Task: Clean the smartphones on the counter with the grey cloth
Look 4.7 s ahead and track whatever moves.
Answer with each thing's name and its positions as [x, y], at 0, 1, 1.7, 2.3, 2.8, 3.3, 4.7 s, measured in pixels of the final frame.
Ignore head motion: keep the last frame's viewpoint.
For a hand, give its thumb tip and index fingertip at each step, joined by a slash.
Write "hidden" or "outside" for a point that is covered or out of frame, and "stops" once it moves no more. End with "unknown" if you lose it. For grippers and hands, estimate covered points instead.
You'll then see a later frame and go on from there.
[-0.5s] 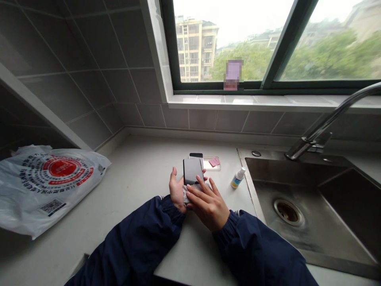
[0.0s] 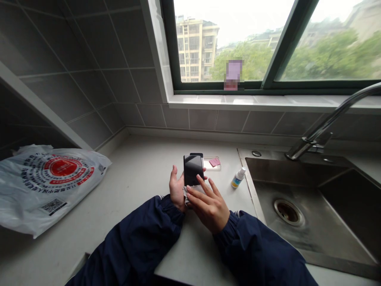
black square-cornered smartphone: [194, 176] [203, 180] [194, 177] [185, 173] [189, 174] [204, 169] [212, 171]
rounded smartphone with light edges: [197, 155] [197, 155] [197, 155] [197, 155] [197, 155] [192, 167] [192, 165]
grey cloth: [188, 195] [196, 197] [190, 201] [197, 184] [199, 202] [203, 194] [210, 192]
left hand: [177, 165]/[199, 164] [187, 171]/[205, 166] [179, 165]/[197, 161] [173, 161]/[190, 159] [176, 161]/[194, 160] [187, 165]/[189, 161] [189, 171]/[189, 164]
right hand: [192, 201]/[186, 196] [200, 192]/[199, 174] [194, 199]/[188, 184] [201, 190]/[195, 185] [200, 185]/[197, 190] [207, 180]/[205, 183] [213, 177]/[215, 182]

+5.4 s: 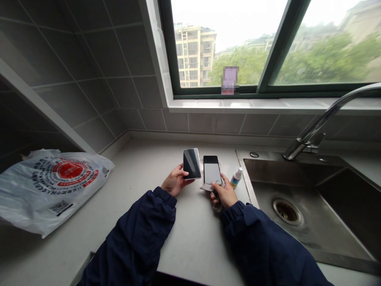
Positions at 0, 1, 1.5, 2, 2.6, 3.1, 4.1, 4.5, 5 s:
rounded smartphone with light edges: [192, 164] [192, 174] [195, 176] [199, 180] [201, 180] [199, 180] [203, 180] [191, 176] [199, 176]
grey cloth: [208, 189] [212, 185] [214, 182] [217, 180] [206, 181] [199, 182] [203, 176] [193, 189] [193, 186]
left hand: [189, 173]/[191, 164] [189, 170]/[200, 169] [191, 171]/[204, 172] [194, 174]/[207, 175] [192, 171]/[207, 173] [189, 170]/[207, 171] [191, 172]/[206, 171] [174, 165]/[196, 164] [182, 167]/[205, 169]
right hand: [210, 180]/[221, 173] [212, 178]/[212, 171] [214, 176]/[216, 176] [221, 173]/[221, 172] [201, 194]/[193, 188] [202, 193]/[194, 183] [196, 197]/[197, 175] [186, 217]/[182, 194] [189, 208]/[190, 184]

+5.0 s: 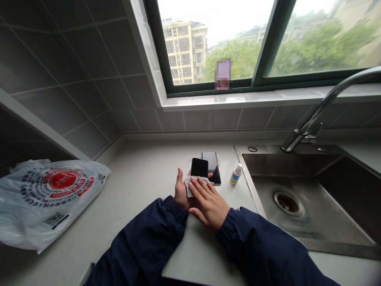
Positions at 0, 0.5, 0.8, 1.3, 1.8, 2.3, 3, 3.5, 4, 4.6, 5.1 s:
rounded smartphone with light edges: [198, 176] [204, 185] [204, 191] [199, 177] [192, 176] [197, 179] [204, 192] [204, 193] [199, 189] [199, 190] [197, 192]
grey cloth: [193, 186] [200, 179] [204, 174] [193, 187] [191, 191] [198, 185] [205, 179] [203, 181] [201, 175] stops
left hand: [180, 168]/[204, 167] [190, 170]/[209, 168] [194, 173]/[211, 168] [181, 168]/[205, 169] [173, 167]/[197, 166] [181, 168]/[201, 164] [195, 175]/[212, 171] [201, 177]/[211, 169] [197, 173]/[199, 165] [198, 175]/[201, 168] [196, 176]/[202, 170]
right hand: [190, 209]/[189, 184] [197, 195]/[202, 171] [202, 188]/[209, 166] [191, 209]/[189, 185] [191, 209]/[186, 192] [196, 197]/[196, 177] [204, 185]/[214, 164] [202, 188]/[206, 166] [208, 184]/[207, 169] [213, 174]/[212, 175] [218, 172]/[216, 176]

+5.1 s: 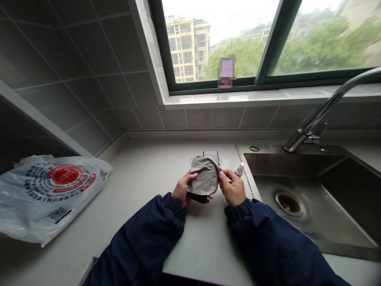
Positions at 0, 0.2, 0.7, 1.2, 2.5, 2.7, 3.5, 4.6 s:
rounded smartphone with light edges: [199, 190] [195, 190] [199, 194] [199, 188] [198, 181] [199, 178] [199, 176] [202, 189]
grey cloth: [204, 176] [202, 175] [204, 181] [204, 179] [197, 179] [196, 180] [195, 181] hidden
left hand: [198, 174]/[204, 169] [193, 172]/[206, 175] [199, 179]/[211, 176] [197, 172]/[208, 177] [185, 165]/[206, 168] [181, 164]/[201, 166] [182, 163]/[204, 166] [194, 170]/[210, 167]

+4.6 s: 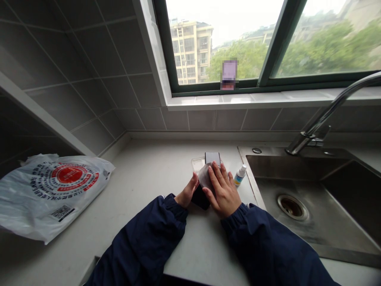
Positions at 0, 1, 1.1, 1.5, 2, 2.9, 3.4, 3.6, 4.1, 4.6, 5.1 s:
rounded smartphone with light edges: [204, 191] [199, 177] [198, 175] [194, 173] [192, 173] [198, 173] [203, 175] [206, 176] [205, 190] stops
grey cloth: hidden [202, 179] [199, 181] [197, 183] [196, 182] [198, 182] [203, 179] [204, 180] [211, 175] stops
left hand: [196, 171]/[212, 168] [183, 165]/[201, 163] [181, 164]/[199, 163] [176, 163]/[198, 161] [175, 163]/[196, 160] [179, 165]/[199, 162] [184, 167]/[203, 164] [186, 168]/[205, 165] [198, 175]/[216, 169] [205, 181]/[218, 167] [202, 180]/[216, 170]

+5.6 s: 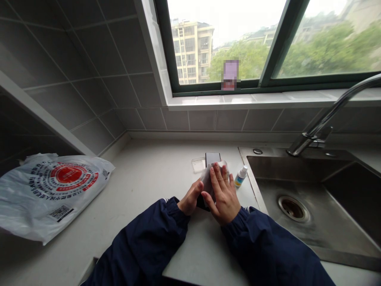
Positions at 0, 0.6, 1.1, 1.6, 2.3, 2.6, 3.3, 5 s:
rounded smartphone with light edges: [205, 192] [202, 174] [195, 172] [192, 172] [200, 174] [208, 176] [205, 193] hidden
grey cloth: [210, 177] [201, 181] [196, 185] [195, 185] [198, 184] [204, 179] [209, 177] [211, 180]
left hand: [202, 181]/[215, 169] [185, 167]/[203, 165] [177, 165]/[197, 162] [175, 163]/[195, 160] [183, 166]/[198, 164] [190, 169]/[207, 166] [198, 179]/[213, 172] unknown
right hand: [205, 191]/[214, 169] [195, 208]/[191, 184] [193, 210]/[188, 189] [196, 208]/[189, 189] [198, 204]/[193, 183] [199, 198]/[199, 177] [208, 187]/[215, 167] [213, 183]/[217, 163]

